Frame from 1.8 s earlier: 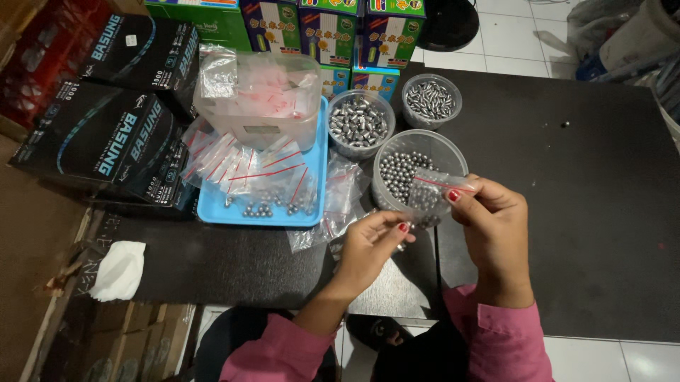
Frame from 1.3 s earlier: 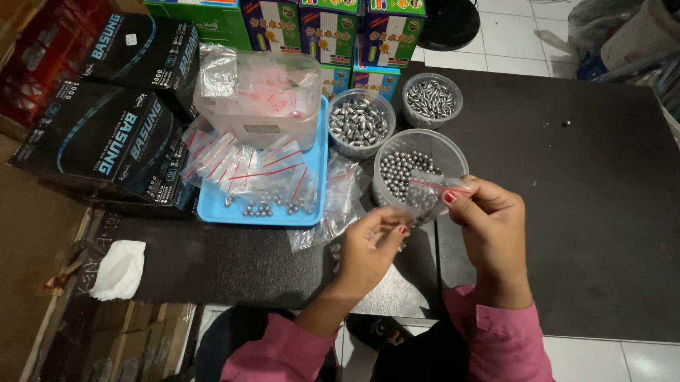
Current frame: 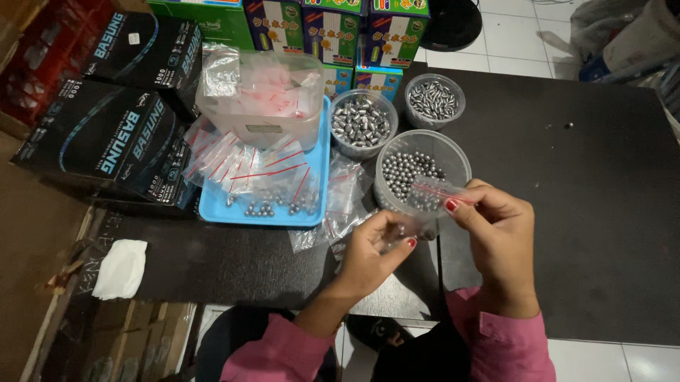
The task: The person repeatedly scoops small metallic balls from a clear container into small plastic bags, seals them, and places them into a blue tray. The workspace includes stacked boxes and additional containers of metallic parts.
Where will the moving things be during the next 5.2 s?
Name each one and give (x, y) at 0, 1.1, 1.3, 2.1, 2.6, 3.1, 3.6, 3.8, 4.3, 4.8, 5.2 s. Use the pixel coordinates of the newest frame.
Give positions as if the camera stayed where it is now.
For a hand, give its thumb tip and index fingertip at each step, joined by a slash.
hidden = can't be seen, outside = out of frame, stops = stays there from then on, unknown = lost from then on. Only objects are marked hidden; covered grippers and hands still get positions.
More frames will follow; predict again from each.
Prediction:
small zip bag with metal balls: (427, 206) (425, 206) (417, 209) (424, 210) (414, 213) (381, 240) (378, 244) (380, 245) (383, 245) stops
left hand: (420, 240)/(416, 223) (416, 236)/(411, 225) (412, 236)/(408, 224) (415, 244)/(407, 232) (421, 241)/(411, 204) (375, 212)/(374, 220) (367, 215)/(373, 220) (371, 215)/(377, 223) (379, 225)/(383, 232) (381, 226)/(386, 235) (386, 221)/(390, 230)
right hand: (445, 201)/(450, 213) (440, 203)/(443, 212) (433, 206)/(436, 214) (440, 205)/(443, 217) (428, 209)/(431, 214) (374, 222)/(375, 220) (373, 230)/(370, 227) (385, 225)/(378, 229) (408, 213)/(407, 200) (390, 229)/(396, 223) (395, 225)/(383, 216)

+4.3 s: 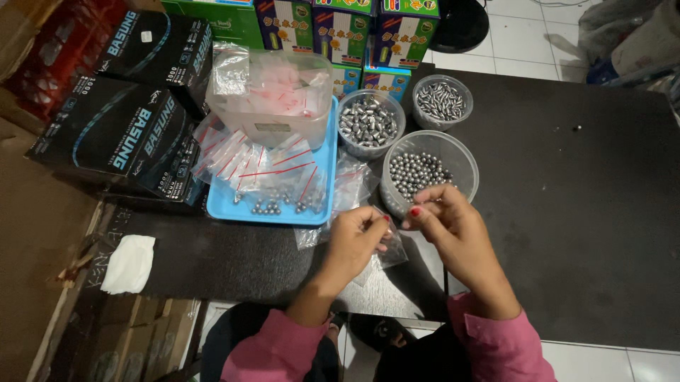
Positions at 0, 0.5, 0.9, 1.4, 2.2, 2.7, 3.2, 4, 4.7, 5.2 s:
small zip bag with metal balls: (390, 244) (391, 245) (394, 246) (393, 242) (383, 241) (390, 245) (383, 253) (394, 221) (237, 158) (235, 180)
left hand: (386, 224)/(390, 231) (388, 225)/(393, 234) (393, 221)/(397, 230) (391, 222)/(394, 232) (391, 221)/(376, 218) (395, 228)/(388, 233) (391, 237)/(388, 238) (379, 223)/(375, 230) (223, 148)/(220, 147) (242, 191)/(191, 177)
right hand: (416, 212)/(416, 200) (398, 228)/(404, 222) (403, 224)/(391, 215) (419, 195)/(409, 193) (398, 241)/(398, 241) (412, 244)/(413, 246) (396, 253)/(397, 245) (419, 211)/(415, 209) (406, 222)/(408, 187) (401, 222)/(405, 181)

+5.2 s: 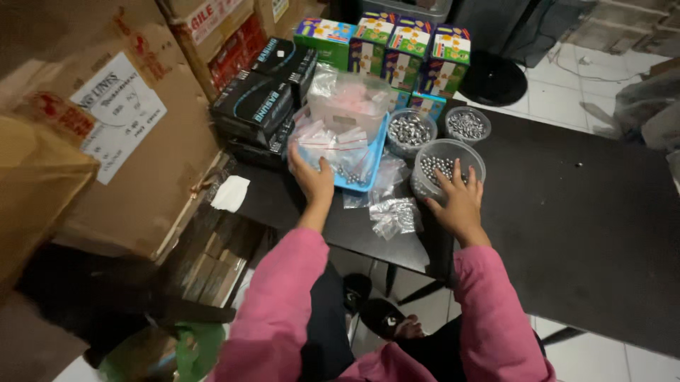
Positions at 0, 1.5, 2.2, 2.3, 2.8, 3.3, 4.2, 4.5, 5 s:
clear zip bag with red strip: hidden (395, 204) (398, 194) (384, 185) (352, 170) (353, 168) hidden hidden hidden
small clear zip bag: hidden hidden hidden hidden hidden hidden hidden (407, 208) (429, 194)
pile of empty plastic bags: (389, 196) (389, 196) (389, 196) (389, 196) (387, 190) (387, 188) (396, 182) (395, 181) (397, 169)
left hand: (321, 160)/(294, 142) (396, 238)/(394, 200) (383, 197)/(385, 195) (371, 188)/(372, 186) (344, 179)/(342, 177) (343, 177)/(342, 176) (398, 209)/(396, 178) (386, 220)/(393, 193) (393, 200)/(384, 173)
right hand: (428, 202)/(436, 173) (406, 202)/(405, 196) (431, 213)/(441, 204) (431, 214)/(437, 205) (385, 184)/(384, 164) (409, 199)/(403, 186) (401, 222)/(399, 214) (415, 213)/(409, 210) (438, 187)/(435, 183)

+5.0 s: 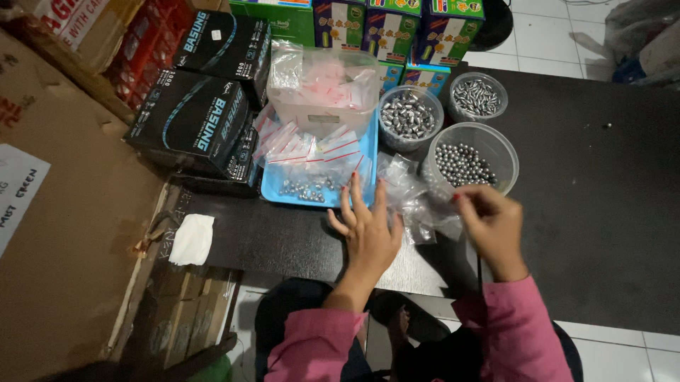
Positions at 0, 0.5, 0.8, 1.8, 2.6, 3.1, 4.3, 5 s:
small clear zip bag: (446, 207) (475, 189) (423, 224) (415, 229) (411, 225) (411, 230) (415, 239) (411, 224)
left hand: (397, 215)/(382, 184) (423, 223)/(403, 192) (430, 230)/(424, 220) (419, 224)/(415, 221) (416, 222)/(414, 215) (411, 232)/(412, 235) (428, 240)/(429, 217) (401, 214)/(423, 193)
right hand: (457, 197)/(452, 193) (492, 188)/(488, 184) (429, 218)/(428, 215) (419, 235)/(421, 205) (419, 227)/(416, 214) (427, 224)/(432, 227) (476, 193)/(465, 189) (435, 169)/(436, 169)

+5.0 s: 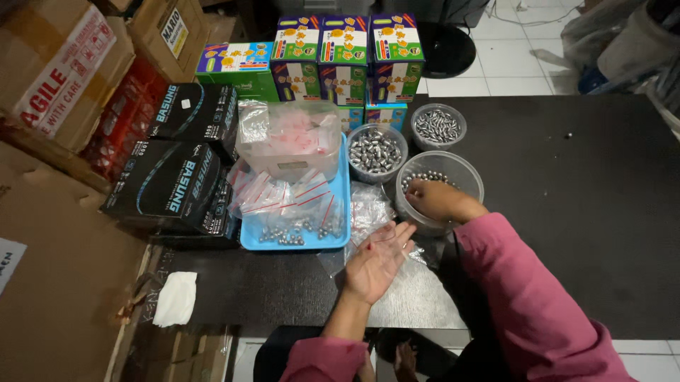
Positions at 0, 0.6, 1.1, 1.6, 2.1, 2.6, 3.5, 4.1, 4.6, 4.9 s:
small clear zip bag: (385, 255) (383, 255) (379, 256) (381, 256) (379, 257) (381, 258) (387, 250) (377, 247) (363, 243) (361, 242)
handful of small metal balls: (416, 192) (436, 185) (444, 179) (460, 179) (456, 175) (427, 196) (411, 212) (394, 219) (388, 205) (365, 209)
left hand: (373, 245)/(392, 223) (370, 238)/(390, 223) (358, 225)/(390, 217) (360, 224)/(397, 220) (361, 226)/(397, 220) (361, 227)/(399, 219) (370, 225)/(399, 221) (365, 225)/(387, 227) (348, 221)/(372, 219) (342, 220)/(365, 215)
right hand: (405, 196)/(408, 196) (421, 168)/(420, 175) (433, 166)/(426, 168) (458, 161)/(448, 158) (452, 164)/(443, 158) (415, 192)/(408, 191) (402, 203)/(393, 210) (378, 226)/(375, 217) (379, 201)/(379, 200) (358, 216)/(349, 211)

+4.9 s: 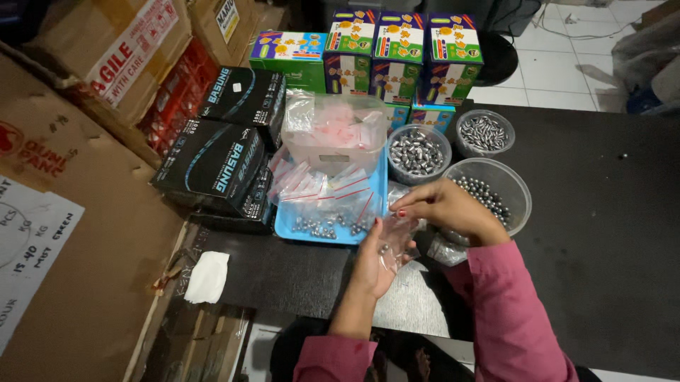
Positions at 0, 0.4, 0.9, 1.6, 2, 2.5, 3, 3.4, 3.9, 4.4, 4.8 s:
handful of small metal balls: (408, 209) (407, 190) (393, 208) (383, 242) stops
right hand: (400, 216)/(391, 210) (399, 186)/(394, 181) (386, 209)/(382, 207) (407, 178)/(409, 184) (403, 183)/(401, 171) (403, 198)/(390, 193) (432, 174)/(425, 160) (468, 202)/(453, 184) (475, 169)/(475, 155) (390, 215)/(369, 187) (465, 184)/(457, 176)

